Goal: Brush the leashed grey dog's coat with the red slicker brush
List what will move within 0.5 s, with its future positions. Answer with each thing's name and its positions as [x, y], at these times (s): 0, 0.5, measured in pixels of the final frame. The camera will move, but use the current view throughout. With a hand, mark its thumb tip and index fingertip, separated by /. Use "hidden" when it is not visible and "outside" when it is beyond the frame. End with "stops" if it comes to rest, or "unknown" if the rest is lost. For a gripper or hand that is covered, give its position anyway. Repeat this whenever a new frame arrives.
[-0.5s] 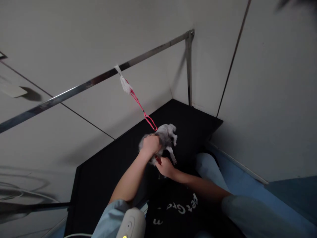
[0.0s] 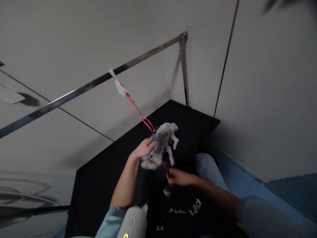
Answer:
red-handled slicker brush: [168, 178] [163, 142]
right hand: [166, 180]/[168, 178] [166, 139]/[167, 140]

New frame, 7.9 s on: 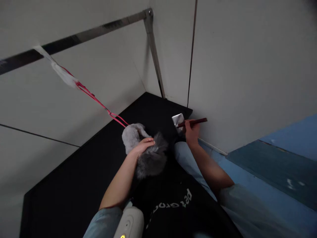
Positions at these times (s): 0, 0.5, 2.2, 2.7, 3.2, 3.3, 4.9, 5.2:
red-handled slicker brush: [166, 141] [162, 148] [166, 146] [171, 139] [173, 136] [162, 147] [173, 132] [171, 135]

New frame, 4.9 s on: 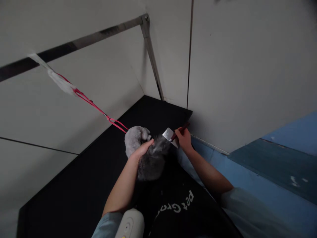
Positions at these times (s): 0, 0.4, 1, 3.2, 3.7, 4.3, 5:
red-handled slicker brush: [174, 136] [173, 138] [179, 135] [164, 150] [179, 138] [173, 142] [176, 138]
left hand: [154, 138]/[153, 145] [157, 147]/[157, 146] [153, 145]/[152, 145] stops
right hand: [173, 132]/[174, 133] [174, 134]/[175, 134] [176, 133]/[177, 136] [173, 140]/[176, 140] [174, 139]/[176, 140] [177, 138]/[178, 137] [178, 134]/[179, 134]

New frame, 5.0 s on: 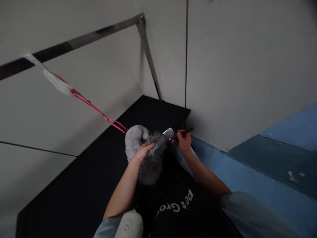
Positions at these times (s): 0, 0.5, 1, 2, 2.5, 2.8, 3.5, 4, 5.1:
red-handled slicker brush: [175, 136] [167, 143] [178, 132] [168, 143] [177, 134] [175, 136] [169, 140] hidden [179, 132]

